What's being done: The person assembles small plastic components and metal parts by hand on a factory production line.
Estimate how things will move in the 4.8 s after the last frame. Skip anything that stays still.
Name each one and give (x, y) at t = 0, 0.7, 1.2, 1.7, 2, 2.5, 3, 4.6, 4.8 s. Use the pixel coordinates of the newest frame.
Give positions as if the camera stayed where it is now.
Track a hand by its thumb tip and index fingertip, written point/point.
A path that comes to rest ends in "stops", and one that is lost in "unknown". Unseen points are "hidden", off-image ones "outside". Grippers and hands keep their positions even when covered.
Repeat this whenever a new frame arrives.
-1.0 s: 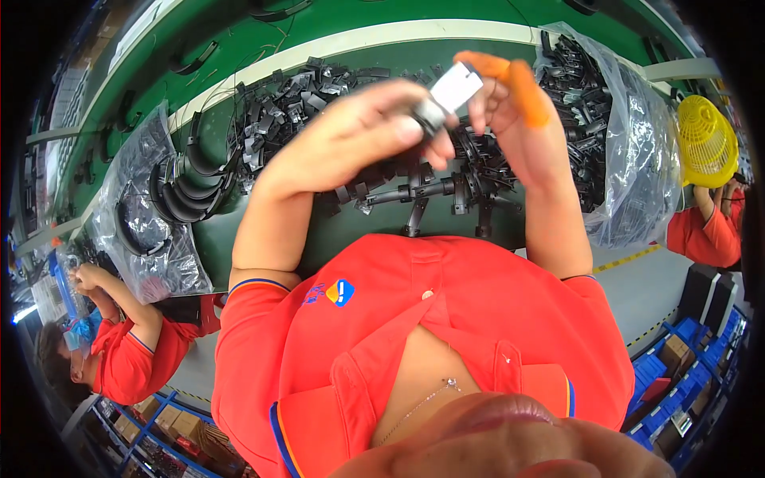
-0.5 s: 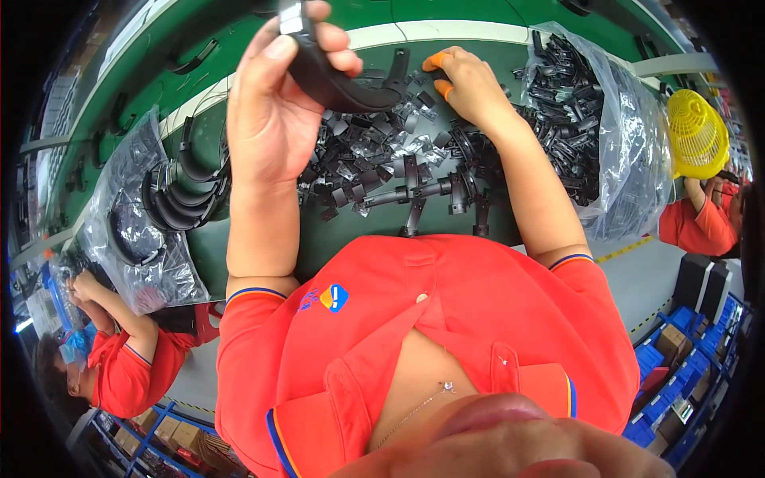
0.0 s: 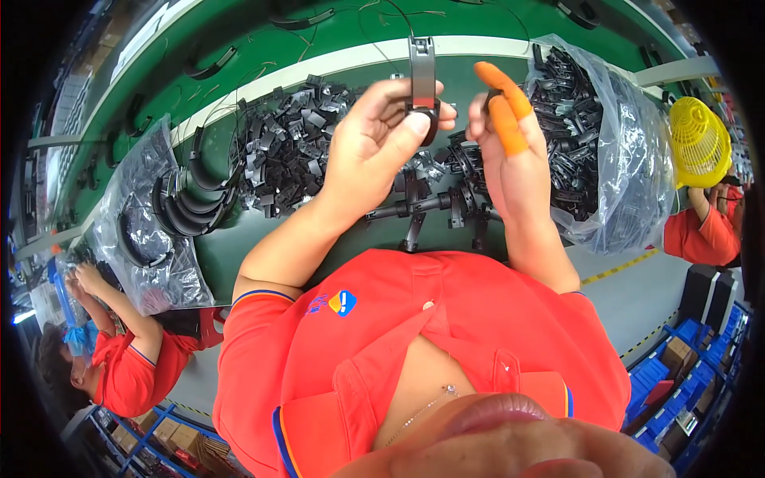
black headband with metal slider: (422, 102) (441, 104) (465, 124) (459, 131) (452, 132) (474, 162) (477, 165) outside hidden
small black plastic cover: (491, 103) (439, 125) (441, 134) (442, 143) (443, 148) hidden hidden hidden hidden
curved black plastic strip: hidden hidden hidden hidden hidden hidden hidden (471, 131) (483, 111)
left hand: (424, 118)/(432, 88) (442, 142)/(437, 100) (456, 163)/(461, 131) (448, 159)/(455, 141) (440, 145)/(459, 131) (490, 205)/(483, 152) (496, 202)/(484, 170) outside outside
right hand: (501, 102)/(481, 79) (460, 135)/(459, 107) (454, 131)/(442, 108) (449, 141)/(441, 118) (437, 152)/(433, 112) (451, 182)/(452, 150) (454, 179)/(451, 153) (489, 130)/(484, 108) (487, 111)/(486, 92)

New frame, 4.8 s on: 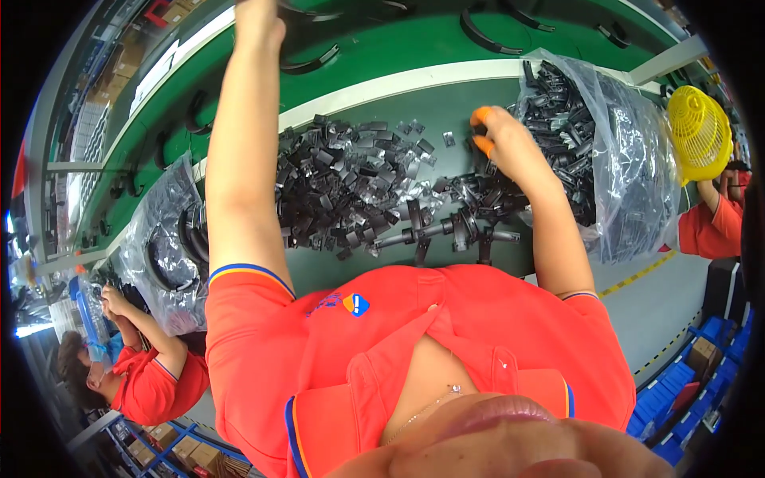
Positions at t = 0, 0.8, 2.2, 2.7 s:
black headband with metal slider: (301, 12) (414, 184) (424, 177) (432, 181)
curved black plastic strip: (477, 137) (453, 144) (450, 151) (461, 169)
left hand: outside (395, 144)/(425, 135) (407, 150)/(422, 150) (435, 170)/(438, 182)
right hand: (481, 137)/(479, 119) (479, 145)/(466, 119) (496, 139)/(463, 136) (495, 148)/(448, 148)

